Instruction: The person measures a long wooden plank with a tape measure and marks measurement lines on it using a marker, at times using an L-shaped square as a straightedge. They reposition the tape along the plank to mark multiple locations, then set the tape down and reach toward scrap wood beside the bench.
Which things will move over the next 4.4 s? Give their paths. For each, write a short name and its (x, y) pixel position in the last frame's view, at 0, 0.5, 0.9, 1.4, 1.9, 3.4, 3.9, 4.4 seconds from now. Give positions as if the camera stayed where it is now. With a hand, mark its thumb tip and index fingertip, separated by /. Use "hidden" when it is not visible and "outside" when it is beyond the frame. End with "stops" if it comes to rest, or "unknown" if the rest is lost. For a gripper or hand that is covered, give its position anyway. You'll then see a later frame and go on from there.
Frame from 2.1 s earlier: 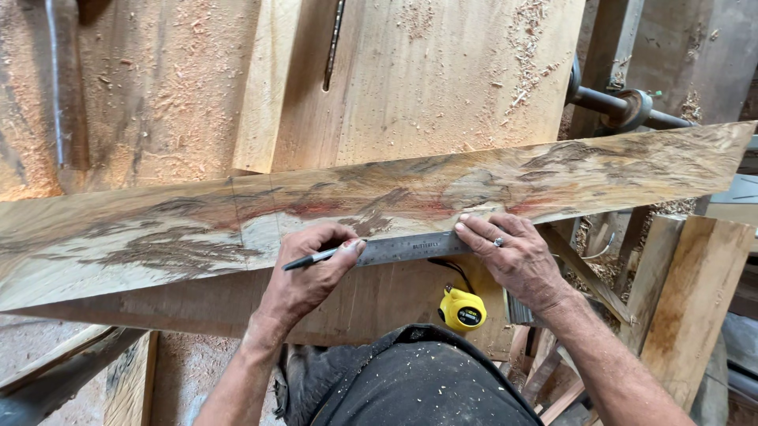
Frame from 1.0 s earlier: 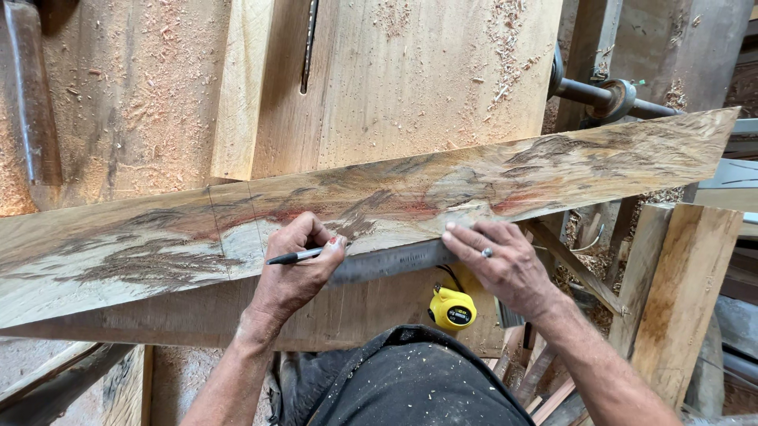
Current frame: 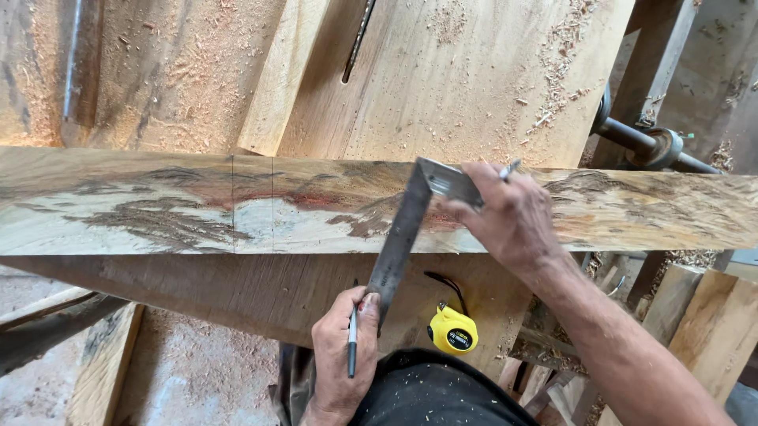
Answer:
long wooden plank: (397, 207) (397, 207) (397, 207) (397, 207) (397, 207) (322, 276) (337, 302) (247, 351)
metal L-shaped square: (404, 231) (320, 204) (288, 198) (267, 229) (258, 278) outside stops
black and silver marker pen: (353, 331) (273, 312) (207, 230) (231, 234) (228, 279) (270, 357) (264, 391) (160, 420)
left hand: (378, 298)/(377, 291) (286, 299)/(270, 266) (223, 227)/(227, 201) (240, 220)/(252, 209) (240, 268)/(245, 250) (289, 373)/(255, 310) (273, 376)/(269, 345) (166, 405)/(162, 380)
right hand: (449, 211)/(469, 172) (354, 163)/(363, 119) (327, 159)/(335, 118) (302, 187)/(311, 147) (294, 229)/(305, 191) (531, 352)/(516, 345) (646, 362)/(616, 339) (532, 407)/(523, 385)

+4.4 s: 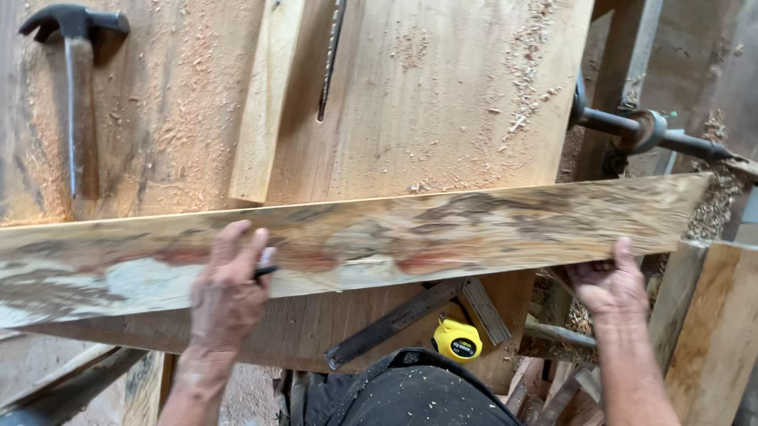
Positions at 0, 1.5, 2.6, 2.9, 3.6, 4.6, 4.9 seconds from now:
long wooden plank: (320, 246) (236, 221) stops
black and silver marker pen: (263, 271) (360, 319) (152, 309) (141, 318) (164, 311) (176, 338) (249, 287)
yellow tape measure: (457, 341) (419, 321) (457, 301) (511, 265) (491, 245) (522, 244) (513, 240)
left hand: (267, 254)/(258, 235) (381, 320)/(379, 312) (189, 293)/(196, 299) (172, 300)/(181, 295) (192, 291)/(200, 298) (176, 318)/(212, 316) (284, 283)/(289, 271)
right hand: (623, 231)/(605, 227) (417, 332)/(401, 306) (468, 301)/(475, 281) (515, 267)/(543, 256) (505, 249)/(535, 244) (485, 248)/(523, 245) (481, 242)/(516, 238)

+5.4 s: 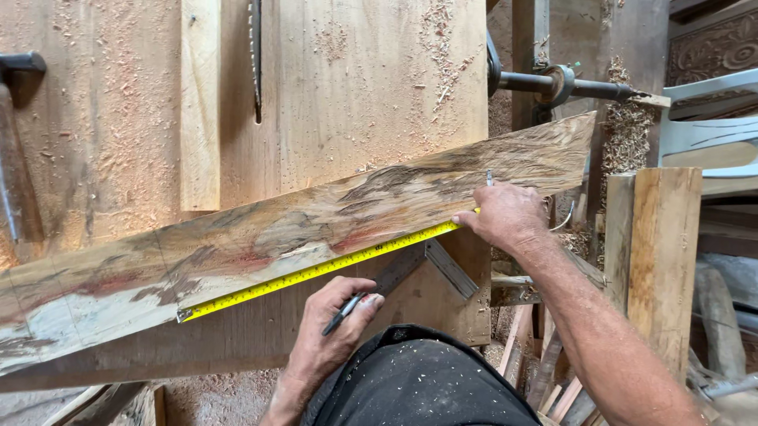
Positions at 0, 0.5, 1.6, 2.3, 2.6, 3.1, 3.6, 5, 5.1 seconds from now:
black and silver marker pen: (345, 311) (327, 251) (316, 236) (317, 240) (320, 247) (322, 254) (323, 251) (327, 246) (326, 244)
yellow tape measure: (476, 214) (473, 212) (463, 207) (463, 206) (464, 211) (465, 218) (465, 213) stops
left hand: (376, 300)/(370, 287) (359, 241)/(357, 238) (351, 224)/(338, 234) (355, 229)/(337, 239) (356, 234)/(340, 245) (357, 240)/(339, 251) (357, 238)/(342, 248) (358, 233)/(341, 244) (356, 232)/(340, 243)
right hand: (454, 221)/(485, 213) (452, 219)/(484, 210) (441, 216)/(473, 207) (441, 214)/(472, 205) (443, 219)/(474, 211) (444, 224)/(473, 215) (442, 222)/(473, 214) (443, 217)/(472, 207) (444, 218)/(472, 208)

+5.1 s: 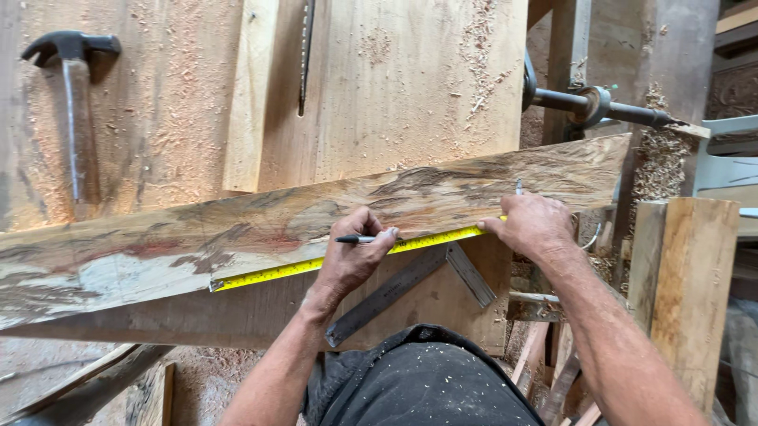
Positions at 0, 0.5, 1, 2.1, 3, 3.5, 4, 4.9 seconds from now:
black and silver marker pen: (365, 239) (362, 240) (362, 241) (378, 239) (381, 243) (382, 246) (382, 247) (376, 256)
yellow tape measure: (502, 220) (499, 221) (502, 221) (503, 223) (501, 223) (504, 225) (503, 228) (496, 235)
left hand: (395, 230)/(378, 239) (393, 232)/(376, 241) (394, 233)/(377, 242) (412, 232)/(395, 242) (411, 232)/(392, 242) (413, 236)/(395, 246) (412, 236)/(395, 245) (403, 247)/(384, 256)

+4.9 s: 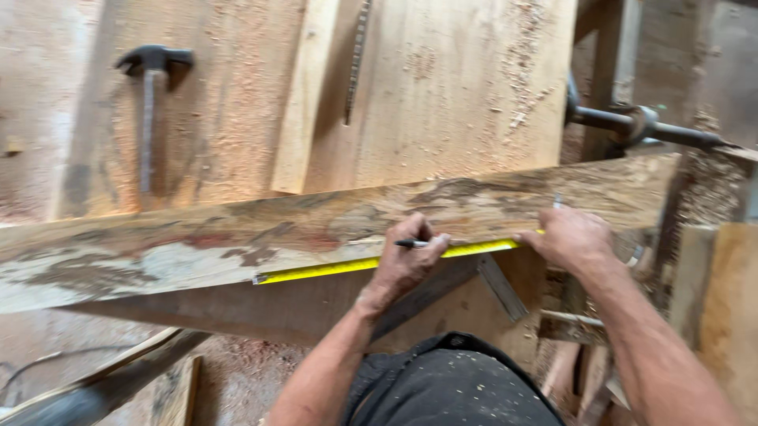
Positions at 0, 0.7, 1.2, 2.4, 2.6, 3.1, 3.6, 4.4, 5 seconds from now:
black and silver marker pen: (419, 244) (407, 244) (374, 265) (370, 259) (373, 264) (419, 305) (434, 320) (389, 262) (373, 263)
left hand: (446, 237)/(427, 244) (440, 234)/(426, 244) (410, 252)/(396, 261) (404, 247)/(392, 255) (407, 252)/(395, 260) (451, 295)/(434, 304) (460, 314)/(451, 307) (424, 256)/(407, 262) (409, 254)/(394, 263)
right hand: (516, 237)/(545, 231) (514, 243)/(544, 238) (515, 243)/(546, 239) (515, 240)/(545, 236) (514, 241)/(546, 238) (514, 241)/(543, 235) (512, 245)/(542, 239) (510, 249)/(542, 245) (511, 253)/(543, 249)

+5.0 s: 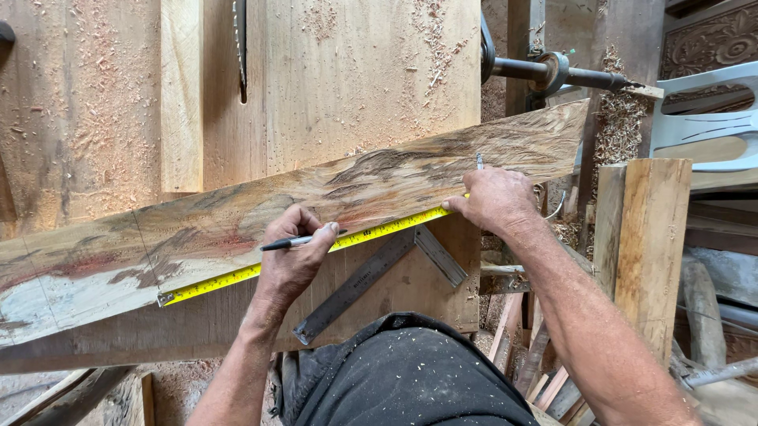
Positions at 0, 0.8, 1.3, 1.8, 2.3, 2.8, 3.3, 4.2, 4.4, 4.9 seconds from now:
black and silver marker pen: (297, 241) (311, 238) (315, 237) (314, 233) (246, 230) (122, 331) (191, 335) (243, 318) stops
yellow tape measure: (465, 199) (471, 195) (473, 193) (472, 193) (470, 192) (459, 192) (480, 191) stops
left hand: (336, 225)/(322, 238) (343, 224)/(328, 234) (347, 223)/(332, 234) (344, 220)/(329, 231) (268, 205)/(264, 219) (155, 298)/(177, 309) (193, 334)/(176, 320) (249, 315)/(205, 267) stops

